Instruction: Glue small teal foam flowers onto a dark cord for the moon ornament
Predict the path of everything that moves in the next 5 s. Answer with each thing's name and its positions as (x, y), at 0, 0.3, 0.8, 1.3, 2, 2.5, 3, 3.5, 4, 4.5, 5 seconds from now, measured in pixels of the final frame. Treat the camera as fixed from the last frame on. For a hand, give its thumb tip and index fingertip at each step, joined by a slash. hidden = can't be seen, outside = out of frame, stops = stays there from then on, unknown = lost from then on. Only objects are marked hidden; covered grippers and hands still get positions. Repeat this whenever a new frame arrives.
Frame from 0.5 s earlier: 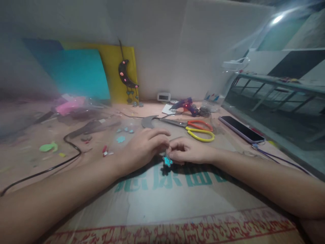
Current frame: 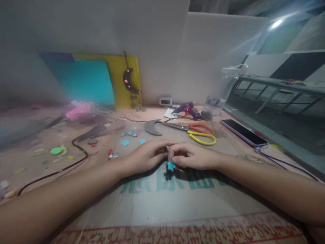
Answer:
teal foam flower on a dark cord: (171, 165) (170, 163) (171, 151) (170, 141) (168, 146) (168, 145) (169, 142) stops
left hand: (168, 154)/(179, 145) (168, 149)/(173, 144) (163, 138)/(160, 141) (160, 137)/(158, 138) (165, 142)/(169, 128) (163, 139)/(166, 132) (166, 142)/(161, 148) (168, 146)/(164, 142) (165, 141)/(163, 136) (157, 130)/(153, 137) (166, 142)/(165, 142)
right hand: (172, 163)/(176, 166) (170, 161)/(176, 164) (169, 150)/(173, 153) (171, 140)/(174, 144) (172, 145)/(172, 147) (172, 145)/(173, 148) (173, 142)/(173, 145) stops

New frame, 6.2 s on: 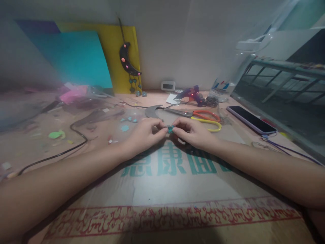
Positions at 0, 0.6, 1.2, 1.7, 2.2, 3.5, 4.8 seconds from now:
left hand: (166, 130)/(163, 135) (165, 128)/(162, 133) (165, 128)/(161, 133) (166, 126)/(166, 119) (169, 128)/(170, 122) (170, 136)/(167, 140) (167, 128)/(163, 131)
right hand: (172, 130)/(173, 132) (182, 113)/(179, 115) (172, 125)/(172, 128) (173, 125)/(175, 130) (175, 123)/(176, 130) (172, 126)/(173, 131) (172, 125)/(173, 127)

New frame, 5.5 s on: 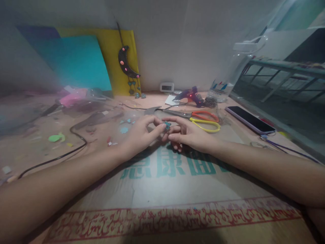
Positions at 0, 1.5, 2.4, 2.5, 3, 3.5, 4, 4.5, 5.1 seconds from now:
left hand: (165, 125)/(161, 131) (168, 129)/(164, 134) (164, 126)/(160, 133) (166, 129)/(161, 135) (167, 127)/(161, 133) (167, 129)/(162, 134) (167, 129)/(162, 135) (167, 131)/(163, 136) (170, 132)/(169, 134)
right hand: (167, 137)/(162, 121) (168, 128)/(171, 133) (176, 121)/(173, 120) (180, 120)/(174, 114) (174, 121)/(178, 132) (172, 126)/(166, 116) (171, 126)/(173, 127) (170, 133)/(167, 126) (171, 129)/(170, 125)

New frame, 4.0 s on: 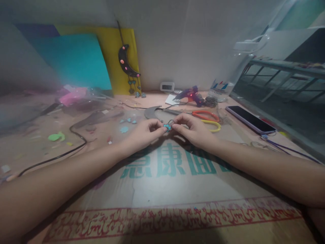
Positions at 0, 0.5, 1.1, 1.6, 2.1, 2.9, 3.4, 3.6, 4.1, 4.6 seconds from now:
left hand: (168, 128)/(162, 134) (168, 130)/(163, 136) (171, 132)/(169, 134) (168, 130)/(165, 135) (169, 131)/(166, 135) (166, 131)/(165, 136) (164, 133)/(162, 138) (164, 133)/(161, 138) (167, 131)/(164, 137) (165, 126)/(163, 131)
right hand: (172, 125)/(174, 126) (170, 133)/(167, 125) (171, 128)/(170, 124) (171, 127)/(168, 126) (170, 130)/(169, 127) (170, 131)/(168, 127) (170, 135)/(165, 127) (170, 134)/(166, 127) (171, 130)/(167, 127) (185, 106)/(187, 112)

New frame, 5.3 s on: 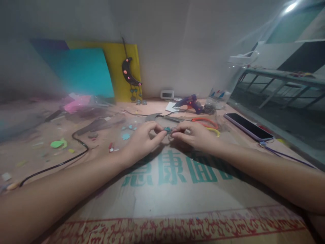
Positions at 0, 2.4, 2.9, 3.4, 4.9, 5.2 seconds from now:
teal foam flower on a dark cord: (168, 130) (162, 124) stops
dark blue hot glue gun: (188, 102) hidden (192, 133) stops
left hand: (166, 132)/(162, 137) (160, 124)/(158, 129) stops

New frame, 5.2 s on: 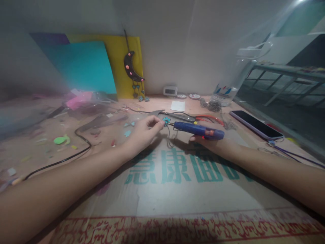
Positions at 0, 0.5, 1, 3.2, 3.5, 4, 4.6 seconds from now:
teal foam flower on a dark cord: (167, 121) (166, 121) (166, 122) (167, 123) (165, 120) (167, 123) (170, 129)
dark blue hot glue gun: (198, 130) (198, 130) (198, 129) (190, 98) stops
left hand: (165, 122)/(162, 128) (165, 122)/(162, 129) (164, 122)/(161, 128) (164, 123)/(162, 130) (162, 120)/(161, 126) (164, 123)/(161, 129) (167, 129)/(164, 134)
right hand: (189, 136)/(197, 137) (189, 137)/(197, 137) (189, 136)/(197, 136) (195, 99)/(199, 103) (173, 122)/(171, 119) (172, 126)/(175, 129) (172, 127)/(174, 131)

